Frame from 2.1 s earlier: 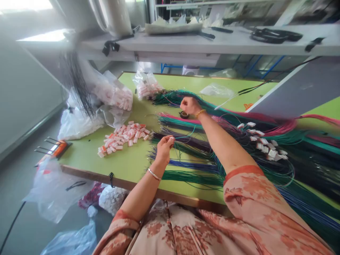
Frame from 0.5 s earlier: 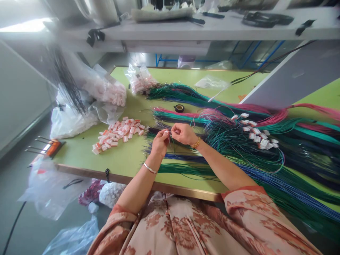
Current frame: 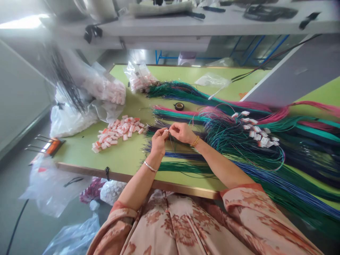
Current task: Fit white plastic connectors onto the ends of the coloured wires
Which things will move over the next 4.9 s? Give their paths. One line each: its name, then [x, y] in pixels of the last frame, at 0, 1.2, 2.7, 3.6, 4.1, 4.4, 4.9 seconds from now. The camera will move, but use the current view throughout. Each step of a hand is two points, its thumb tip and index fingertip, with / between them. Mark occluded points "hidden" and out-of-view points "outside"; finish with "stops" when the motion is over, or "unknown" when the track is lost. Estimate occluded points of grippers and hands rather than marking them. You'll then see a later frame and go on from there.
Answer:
white plastic connector with wires: [166, 131] [253, 104] [242, 119] stops
white plastic connector: hidden hidden hidden [128, 147] [142, 155] stops
left hand: [169, 131]/[167, 130] [163, 128]/[162, 124] unknown
right hand: [170, 132]/[171, 134] [243, 110]/[243, 113] [180, 163]/[181, 166] [147, 165]/[148, 164] [149, 162]/[151, 161] stops

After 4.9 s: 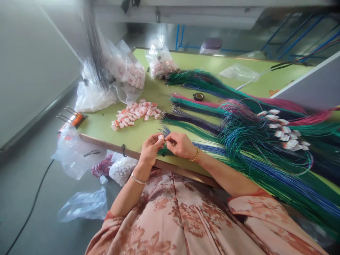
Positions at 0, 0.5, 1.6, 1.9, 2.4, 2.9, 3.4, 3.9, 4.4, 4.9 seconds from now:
dark green wire: [165, 140] [167, 148] [168, 149] hidden hidden hidden hidden hidden hidden hidden
blue wire: hidden [168, 135] [173, 133] [165, 131] [170, 139] [170, 139] [169, 140] [171, 142] hidden hidden
right hand: [167, 143]/[167, 145] [172, 139]/[171, 141] [175, 134]/[174, 134] [166, 132]/[167, 134] [171, 142]/[171, 142] [172, 142]/[171, 142] [169, 143]/[169, 144] [174, 131]/[173, 133] [176, 121]/[176, 123] [179, 121]/[178, 122]

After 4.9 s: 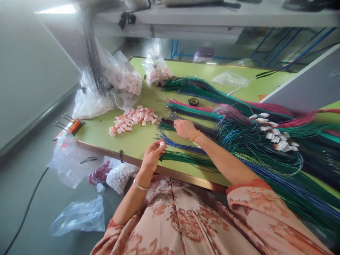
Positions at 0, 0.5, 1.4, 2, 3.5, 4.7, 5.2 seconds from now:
green wire: [174, 126] [167, 124] [169, 142] [168, 143] [172, 146] hidden hidden
dark purple wire: hidden hidden hidden hidden hidden [183, 120] [175, 119]
right hand: [175, 126]/[175, 126] [168, 125]/[168, 126] [171, 145]/[172, 147] [169, 145]/[172, 148] [183, 124]/[183, 125] [184, 121]/[185, 122] [176, 121]/[175, 122]

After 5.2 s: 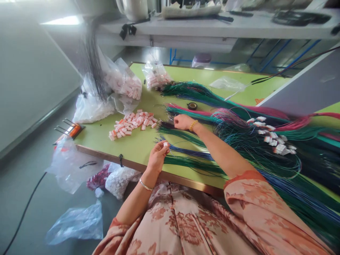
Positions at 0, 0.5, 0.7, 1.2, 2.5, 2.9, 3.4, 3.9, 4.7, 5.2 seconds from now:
white plastic connector: [166, 145] [165, 144] [165, 145] [166, 143] [167, 142] [169, 140] [168, 141] [168, 142] [171, 137] [172, 138]
dark purple wire: [174, 123] [159, 121] [163, 129] [172, 143] [171, 143] [176, 144] hidden hidden hidden hidden
teal wire: hidden hidden hidden hidden hidden hidden [188, 118] [183, 114] [176, 136] [177, 138]
left hand: [168, 145]/[166, 143] [169, 145]/[167, 142] [168, 145]/[166, 142] [168, 143]/[166, 140] [170, 143]/[167, 140] [172, 141]/[169, 138] [172, 142]/[169, 139] [171, 142]/[169, 140] [173, 138]/[170, 135] [174, 139]/[172, 135]
right hand: [175, 125]/[175, 126] [160, 123]/[160, 124] [164, 131]/[164, 132] [173, 143]/[175, 146] [171, 146]/[173, 148] [180, 132]/[179, 134] [190, 122]/[189, 122] [184, 117]/[183, 117] [177, 139]/[178, 139] [177, 140]/[179, 141]

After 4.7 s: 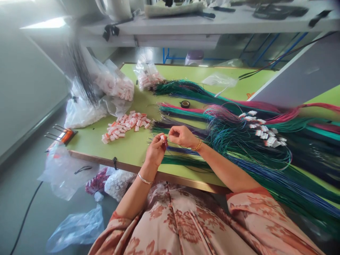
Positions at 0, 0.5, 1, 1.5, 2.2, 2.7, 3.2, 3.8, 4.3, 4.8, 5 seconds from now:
pink wire: hidden hidden hidden hidden hidden hidden [174, 111] [176, 110] [177, 108] [157, 112] [162, 120]
right hand: [169, 139]/[170, 139] [169, 140]/[172, 141] [169, 141]/[171, 142] [169, 141]/[171, 143] [169, 141]/[170, 142] [170, 139]/[172, 141] [176, 116]/[175, 117] [177, 114]/[176, 115] [178, 112]/[177, 113] [159, 115]/[159, 116] [163, 122]/[164, 123]

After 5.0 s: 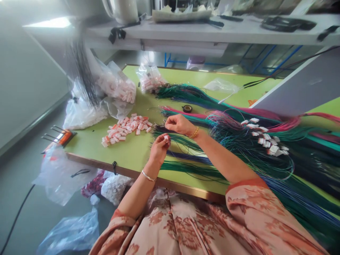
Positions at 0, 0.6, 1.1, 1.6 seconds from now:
pink wire: [165, 125] [174, 136] stops
right hand: [166, 127]/[167, 128] [175, 138]/[176, 141] stops

